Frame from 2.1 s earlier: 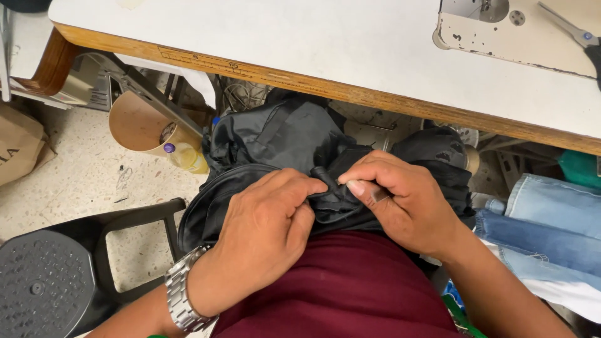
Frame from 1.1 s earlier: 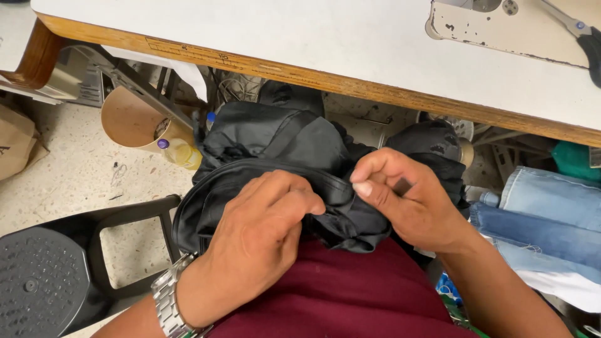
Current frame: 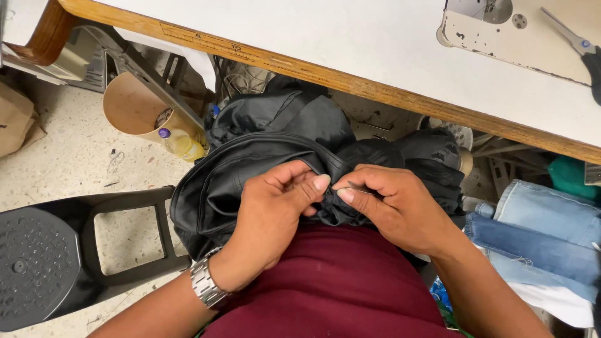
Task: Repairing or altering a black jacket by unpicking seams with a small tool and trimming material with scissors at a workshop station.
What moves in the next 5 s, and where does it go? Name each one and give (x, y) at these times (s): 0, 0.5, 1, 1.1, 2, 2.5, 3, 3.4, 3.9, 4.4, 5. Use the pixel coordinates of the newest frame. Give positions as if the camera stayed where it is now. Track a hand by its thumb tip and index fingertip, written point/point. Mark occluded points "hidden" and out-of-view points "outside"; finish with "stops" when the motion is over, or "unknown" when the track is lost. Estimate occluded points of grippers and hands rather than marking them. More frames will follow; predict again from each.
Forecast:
black jacket: (300, 160) (301, 163) (307, 161) (306, 161) (313, 163) (310, 167) (323, 165) (323, 164) (313, 166) (306, 161) (306, 160)
thin metal blade with red end: (371, 192) (383, 179) (363, 200) (353, 208) (369, 235) (363, 237) (372, 232) (374, 232) (377, 214) (350, 196) (328, 211)
left hand: (328, 181)/(321, 191) (323, 196)/(320, 189) (318, 204)/(310, 163) (310, 210)/(306, 190) (308, 189)/(308, 170) (309, 209)/(302, 180) (324, 201)/(322, 201) (326, 206)/(316, 198) (323, 228)/(306, 207) (317, 220)/(304, 188) (316, 217)/(305, 188)
right hand: (342, 191)/(332, 193) (358, 180)/(347, 179) (337, 194)/(334, 187) (341, 189)/(337, 188) (346, 208)/(347, 212) (346, 207)/(343, 212) (360, 200)/(352, 205) (366, 192)/(356, 201) (359, 226)/(360, 196) (347, 211)/(353, 186) (335, 218)/(330, 202)

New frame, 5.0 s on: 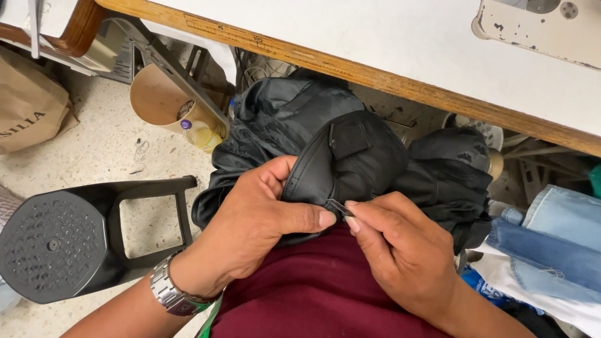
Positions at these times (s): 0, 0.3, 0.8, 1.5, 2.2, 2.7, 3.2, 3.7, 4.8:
thin metal blade with red end: (347, 211) (347, 212) (345, 218) (372, 217) (377, 215) (380, 222) (400, 213) (406, 208) (403, 204)
left hand: (334, 217)/(324, 187) (334, 220)/(323, 190) (334, 226)/(320, 197) (316, 224)/(319, 187) (344, 208)/(323, 198) (325, 205)/(334, 184) (322, 204)/(329, 193) (327, 196)/(338, 182) (343, 219)/(352, 210)
right hand: (354, 219)/(350, 203) (353, 219)/(349, 203) (355, 224)/(352, 211) (339, 207)/(338, 194) (358, 200)/(358, 192) (363, 188)/(357, 187) (414, 189)/(378, 181) (374, 197)/(365, 192) (374, 214)/(364, 194)

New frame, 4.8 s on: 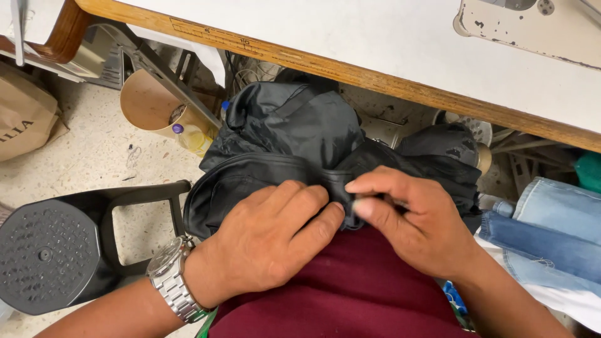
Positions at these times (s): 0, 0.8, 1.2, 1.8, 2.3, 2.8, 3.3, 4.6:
black jacket: (319, 160) (319, 162) (322, 158) (320, 156) (322, 155) (334, 142) (330, 142) (317, 162)
thin metal blade with red end: (387, 200) (359, 234) (343, 225) (344, 204) (367, 189) (415, 181) (366, 177) (368, 210)
left hand: (328, 217)/(336, 208) (289, 205)/(290, 204) (316, 199)/(317, 196) (317, 183)/(309, 181) (323, 183)/(313, 200) (343, 165)/(340, 181) (343, 171)/(341, 189) (285, 225)/(283, 206)
right hand: (359, 211)/(349, 192) (343, 204)/(342, 200) (329, 197)/(332, 199) (329, 184)/(328, 182) (344, 183)/(339, 180) (393, 176)/(409, 153) (368, 194)/(378, 179) (364, 179)/(358, 182)

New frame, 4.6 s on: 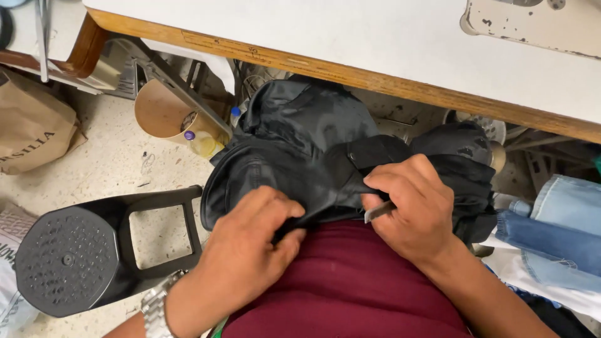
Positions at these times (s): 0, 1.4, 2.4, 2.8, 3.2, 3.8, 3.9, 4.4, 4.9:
black jacket: (329, 164) (340, 179) (323, 174) (324, 198) (325, 183) (330, 168) (329, 169) (326, 167) (370, 135)
thin metal blade with red end: (380, 211) (412, 222) (387, 285) (400, 286) (396, 273) (384, 166) (382, 169) (380, 155) (504, 53)
left hand: (299, 227)/(296, 208) (342, 245)/(359, 230) (306, 230)/(298, 241) (300, 243)/(312, 226) (318, 263)/(328, 257) (334, 207)/(326, 197) (331, 212)/(329, 199) (318, 214)/(284, 204) (360, 162)/(359, 160)
right hand: (376, 180)/(370, 184) (388, 178)/(381, 186) (369, 232)/(377, 234) (371, 274)/(366, 271) (382, 247)/(375, 253) (358, 212)/(362, 191) (364, 203)/(364, 190) (365, 184)/(338, 155) (444, 106)/(457, 66)

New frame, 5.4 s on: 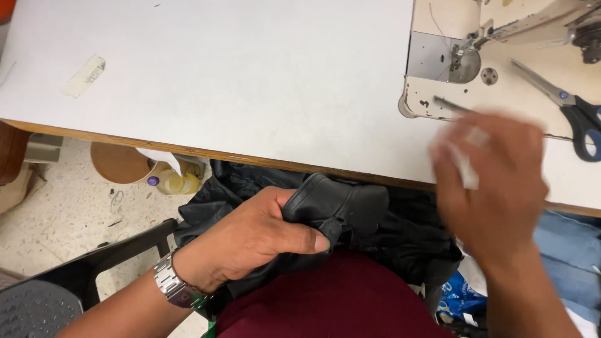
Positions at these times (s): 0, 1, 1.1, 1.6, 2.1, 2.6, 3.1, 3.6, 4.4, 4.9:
black jacket: (338, 216) (298, 209) (297, 210) (292, 209) (291, 212) (290, 204) (290, 205) (302, 202) (311, 213) (334, 226)
thin metal blade with red end: (458, 108) (458, 108) (458, 108) (458, 108) (458, 108) (458, 108) (458, 108) (458, 108) (462, 207) (465, 173)
left hand: (325, 244)/(326, 238) (293, 222)/(300, 208) (291, 222)/(300, 208) (283, 233)/(298, 216) (285, 236)/(306, 217) (296, 229)/(303, 221) (298, 231)/(306, 232) (300, 228)/(312, 230) (316, 236)/(321, 227) (302, 249)/(322, 245)
right hand: (434, 150)/(435, 147) (330, 203)/(314, 196) (326, 205)/(314, 201) (316, 218)/(311, 219) (317, 227)/(315, 222) (323, 234)/(318, 223) (330, 229)/(323, 228) (344, 222)/(343, 206) (476, 128)/(469, 109) (493, 81)/(491, 78)

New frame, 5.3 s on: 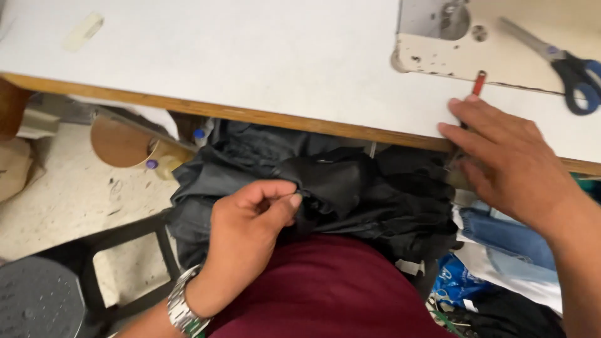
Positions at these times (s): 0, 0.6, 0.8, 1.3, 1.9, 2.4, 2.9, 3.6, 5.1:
black jacket: (310, 188) (297, 192) (296, 197) (295, 201) (296, 204) (294, 208) (294, 216) (316, 211) (296, 253)
thin metal blade with red end: (468, 117) (349, 224) (340, 220) (341, 218) (335, 210) (330, 220) (348, 232) (345, 251) (472, 79)
scissors with black and blue handles: (556, 55) (556, 55) (556, 55) (556, 55) (556, 55) (556, 55) (556, 55) (556, 55) (545, 43)
left hand: (295, 200)/(296, 195) (311, 218)/(314, 204) (314, 225)/(321, 211) (317, 229)/(319, 222) (317, 233)/(319, 226) (302, 238)/(306, 237) (293, 255)/(299, 262) (312, 222)/(279, 208) (261, 249)/(273, 246)
right hand: (474, 156)/(446, 126) (346, 246)/(346, 229) (337, 245)/(343, 227) (340, 238)/(345, 228) (339, 234)/(343, 223) (338, 244)/(340, 232) (339, 229)/(331, 228) (312, 255)/(306, 244) (568, 70)/(567, 60)

